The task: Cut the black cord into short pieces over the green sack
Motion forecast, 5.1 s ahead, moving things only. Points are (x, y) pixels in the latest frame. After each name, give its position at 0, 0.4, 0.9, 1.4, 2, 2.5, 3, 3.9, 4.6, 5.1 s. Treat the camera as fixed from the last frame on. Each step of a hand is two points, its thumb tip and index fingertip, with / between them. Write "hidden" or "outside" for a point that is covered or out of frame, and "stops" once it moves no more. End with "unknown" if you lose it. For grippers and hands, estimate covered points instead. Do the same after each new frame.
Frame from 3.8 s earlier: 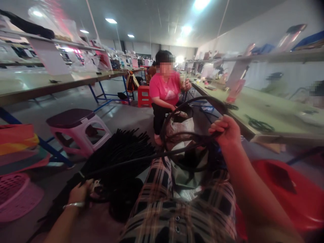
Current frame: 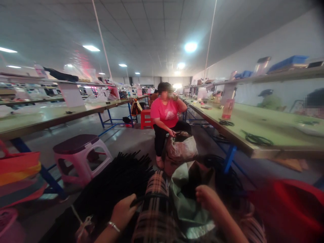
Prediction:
long black cord: (154, 196) (175, 213) (184, 196) (171, 187) (171, 189) (170, 189) (170, 185) (176, 184) (179, 184) (181, 182)
dark-handled scissors: (257, 140) (257, 140) (257, 140) (257, 140) (251, 137) (252, 138) (261, 130) (200, 185) (197, 187) (192, 187)
left hand: (140, 202)/(135, 208) (169, 227)/(163, 227) (188, 188)/(189, 198) (176, 178)/(178, 183) (174, 180)/(176, 185) (175, 181)/(176, 185) (174, 182)/(173, 183) (181, 179)/(180, 181) (184, 176)/(184, 180) (186, 179)/(187, 181)
right hand: (200, 189)/(200, 192) (192, 188)/(190, 193) (188, 183)/(187, 191) (233, 157)/(233, 155) (255, 139)/(259, 143) (260, 142)/(262, 145) (260, 136)/(263, 134) (196, 187)/(197, 186) (194, 186)/(194, 193) (194, 187)/(191, 199)

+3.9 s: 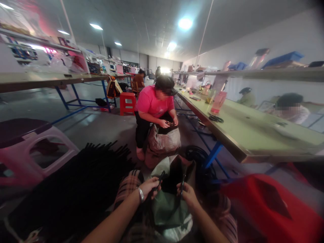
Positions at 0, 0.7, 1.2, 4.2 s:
long black cord: (155, 186) (159, 184) (162, 182) (163, 187)
dark-handled scissors: (182, 187) (178, 187) (173, 188) (174, 201)
left hand: (161, 181)/(160, 182) (165, 176)/(165, 179) (167, 179)/(167, 180) (168, 182)/(167, 184)
right hand: (178, 190)/(178, 187) (175, 187)/(175, 192) (175, 189)/(170, 199) (170, 205)/(170, 210)

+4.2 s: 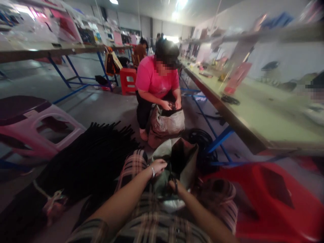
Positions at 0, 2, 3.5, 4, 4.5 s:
left hand: (168, 163)/(167, 165) (167, 167)/(166, 167) (168, 169)/(165, 169) (165, 169)/(163, 171) (165, 162)/(164, 163)

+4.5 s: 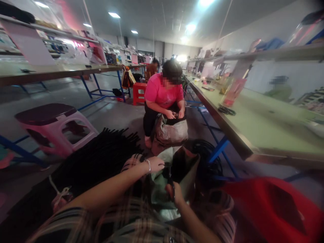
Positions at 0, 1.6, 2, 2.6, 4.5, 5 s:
long black cord: (162, 166) (167, 168) (168, 166) (121, 183) (118, 186) (118, 186)
left hand: (164, 167)/(163, 168) (168, 167)/(167, 171) (169, 164)/(169, 167) (172, 167)/(172, 167) (171, 170)/(171, 170) (171, 172)/(171, 172)

